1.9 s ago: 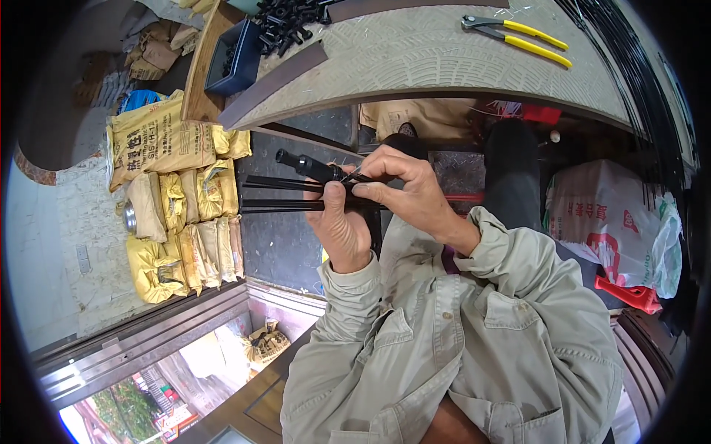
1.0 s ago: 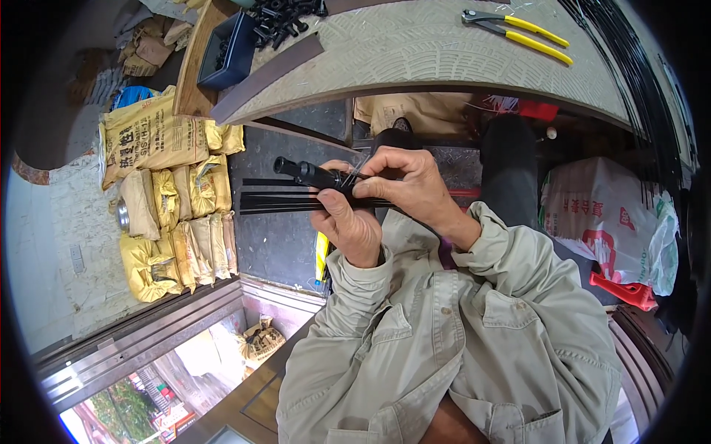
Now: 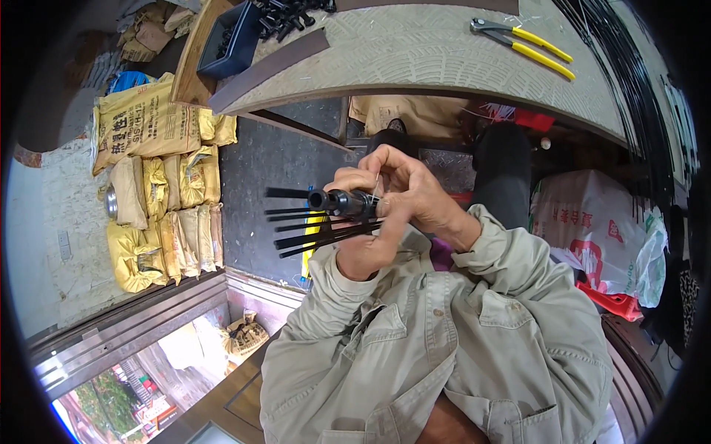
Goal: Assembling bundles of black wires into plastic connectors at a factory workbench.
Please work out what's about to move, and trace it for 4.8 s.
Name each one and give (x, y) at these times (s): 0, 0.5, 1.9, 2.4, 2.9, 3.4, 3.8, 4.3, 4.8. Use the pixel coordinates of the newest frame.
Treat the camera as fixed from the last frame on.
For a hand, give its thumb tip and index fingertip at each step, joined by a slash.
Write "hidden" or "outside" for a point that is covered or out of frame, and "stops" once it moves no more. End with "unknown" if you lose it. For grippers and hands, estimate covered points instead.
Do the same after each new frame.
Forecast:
bundle of black ribs with plastic connector and tie wire: (351, 211) (408, 172) (400, 196) (399, 203) (407, 227) (409, 218) (411, 221) (393, 205) (354, 211)
yellow-handled end-cutting pliers: (518, 41) (512, 38) (494, 159) (487, 189) (487, 220) (495, 216) (493, 211) (460, 197) (456, 156)
left hand: (403, 201)/(374, 184) (441, 173)/(434, 161) (434, 192)/(415, 179) (430, 194)/(411, 183) (448, 265)/(449, 205) (446, 249)/(455, 193) (451, 258)/(449, 189) (433, 230)/(412, 160) (396, 197)/(352, 135)
right hand: (371, 219)/(371, 180) (521, 55)/(536, 45) (493, 118)/(506, 129) (506, 186)/(487, 162) (516, 250)/(497, 189) (528, 227)/(511, 180) (523, 229)/(502, 199) (464, 204)/(461, 191) (467, 148)/(446, 126)

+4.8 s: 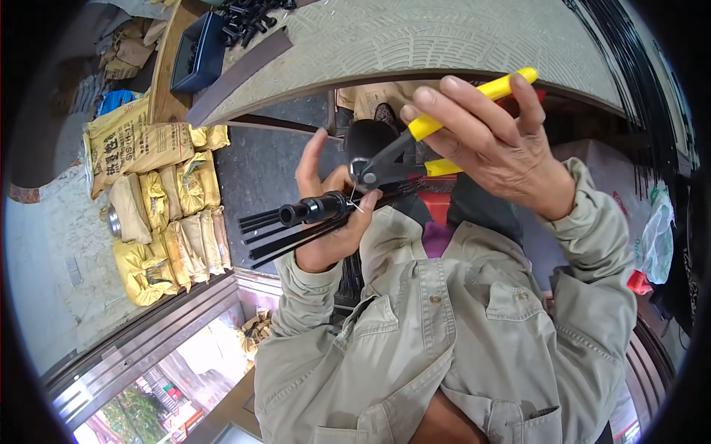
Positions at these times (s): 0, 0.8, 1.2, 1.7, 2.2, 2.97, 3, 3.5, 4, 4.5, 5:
bundle of black ribs with plastic connector and tie wire: (331, 214) (345, 237) (338, 213) (339, 204) (333, 205) (338, 202) (343, 210) (335, 197) (327, 192) (349, 155) (326, 164)
yellow-handled end-cutting pliers: (424, 149) (459, 218) (452, 207) (449, 189) (434, 155) (450, 192) (458, 203) (442, 162) (430, 171) (440, 206) (426, 171)
left hand: (374, 194)/(319, 136) (389, 265)/(389, 165) (384, 235)/(396, 178) (391, 224)/(387, 163) (395, 206)/(374, 146) (390, 233)/(398, 175) (389, 236)/(401, 177) (390, 211)/(381, 155) (323, 201)/(368, 151) (316, 151)/(401, 136) (306, 168)/(370, 139)
right hand: (443, 135)/(414, 115) (492, 253)/(470, 228) (477, 235)/(455, 176) (486, 206)/(470, 178) (446, 122)/(425, 109) (491, 223)/(461, 171) (496, 226)/(465, 179) (488, 162)/(465, 135) (464, 172)/(446, 153) (470, 217)/(466, 258) (432, 195)/(432, 188)

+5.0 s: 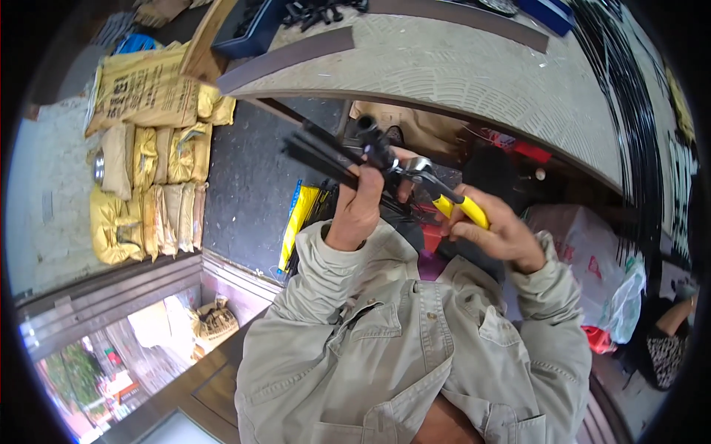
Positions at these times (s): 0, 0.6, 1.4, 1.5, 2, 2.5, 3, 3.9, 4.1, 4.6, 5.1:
bundle of black ribs with plastic connector and tie wire: (372, 172) (373, 189) (377, 194) (377, 195) (366, 176) (371, 196) (362, 192) (362, 187) (370, 202) (417, 214) (486, 189)
yellow-handled end-cutting pliers: (452, 203) (461, 210) (467, 212) (466, 214) (483, 163) outside outside outside outside (495, 167) (538, 166)
left hand: (361, 170)/(413, 161) (362, 196)/(405, 179) (370, 203)/(409, 186) (377, 203)/(409, 185) (328, 169)/(375, 143) (370, 200)/(405, 177) (360, 198)/(394, 172) (355, 183)/(383, 155) (364, 201)/(393, 168) (418, 204)/(439, 193) (492, 179)/(494, 169)
right hand: (453, 226)/(453, 219) (464, 232)/(467, 218) (479, 233)/(481, 221) (477, 236)/(476, 217) (470, 191)/(483, 181) (492, 5)/(494, 1) (483, 4)/outside outside outside (469, 189)/(465, 186) (532, 181)/(540, 171)

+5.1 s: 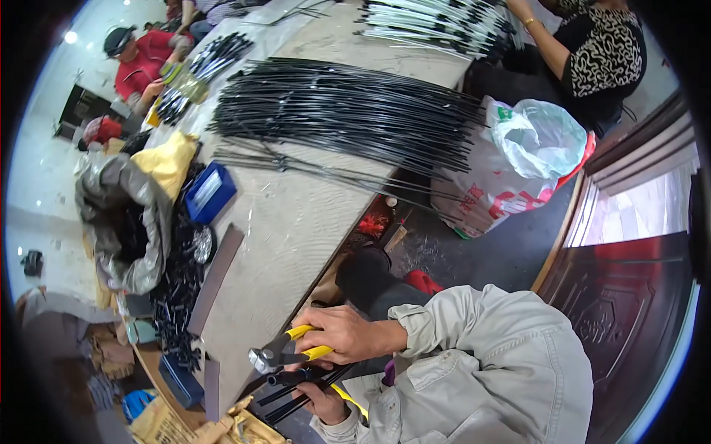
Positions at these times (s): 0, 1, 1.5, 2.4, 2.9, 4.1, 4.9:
bundle of black ribs with plastic connector and tie wire: (306, 383) (296, 371) (318, 422) (310, 417) (304, 413) (313, 418) (270, 426)
yellow-handled end-cutting pliers: (300, 345) (310, 325) (318, 396) (361, 364) (342, 363) (354, 378) (274, 264)
left hand: (296, 384)/(303, 360) (287, 370)/(292, 339) (318, 427)/(316, 397) (310, 431)/(319, 392) (302, 427)/(314, 387) (315, 431)/(321, 390) outside/(239, 433)
right hand: (306, 359)/(305, 343) (314, 356)/(308, 342) (325, 427)/(324, 417) (377, 355)/(354, 356) (346, 350)/(311, 349) (377, 383)/(359, 374) (369, 399)/(372, 388)

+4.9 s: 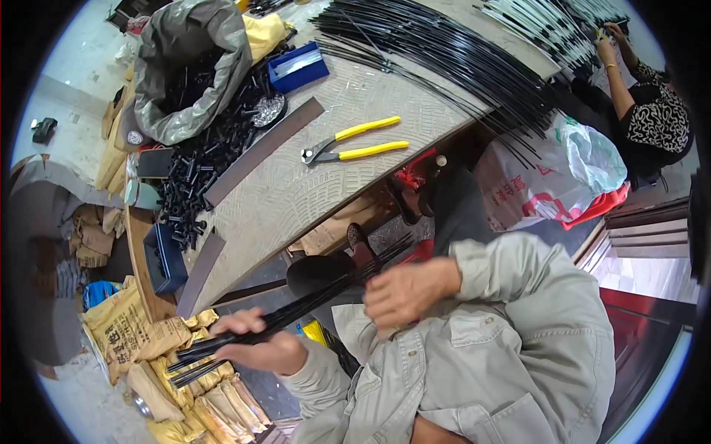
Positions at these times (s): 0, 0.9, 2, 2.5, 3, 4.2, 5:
bundle of black ribs with plastic connector and tie wire: (267, 325) (366, 276) (360, 309) (375, 305) (372, 302) (284, 338) (288, 333)
left hand: (216, 357)/(222, 326) (371, 283)/(357, 267) (390, 307)/(383, 289) (394, 306)/(386, 290) (396, 306)/(387, 287) (295, 350)/(289, 332) (301, 347)/(293, 327)
right hand: (385, 327)/(395, 311) (365, 298)/(346, 268) unknown

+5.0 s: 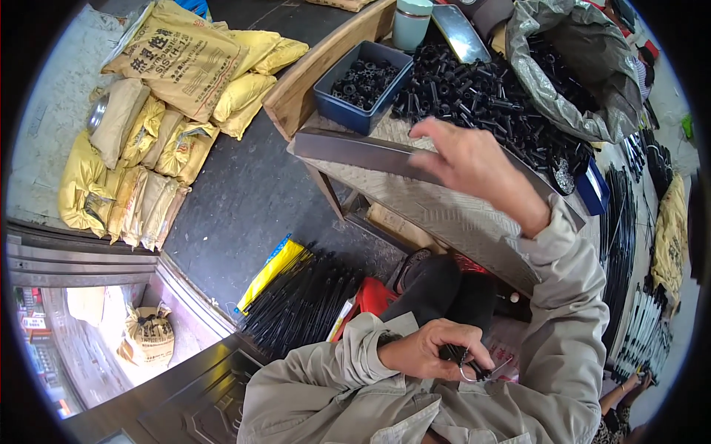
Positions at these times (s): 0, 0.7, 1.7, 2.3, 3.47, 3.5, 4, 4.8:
bundle of black ribs with plastic connector and tie wire: (462, 359) (468, 363) (521, 318) (579, 347) (580, 329) (579, 329) (573, 327) (556, 343)
short brown angle bar: (367, 153) (379, 157) (410, 174) stops
round black plastic notched cap: hidden hidden hidden hidden hidden hidden (583, 321) (562, 332)
left hand: (470, 384)/(485, 366) (478, 388)/(493, 371) (521, 337)/(534, 316) (573, 355)/(578, 345) (575, 336)/(580, 323) (576, 335)/(579, 322) (566, 328)/(571, 313) (559, 341)/(563, 321)
right hand: (418, 154)/(424, 130) (414, 187)/(442, 168) (577, 292)/(579, 282) (589, 339)/(591, 341) (590, 325)/(591, 326) (588, 325)/(591, 325) (577, 329)/(589, 322) (563, 343)/(566, 330)

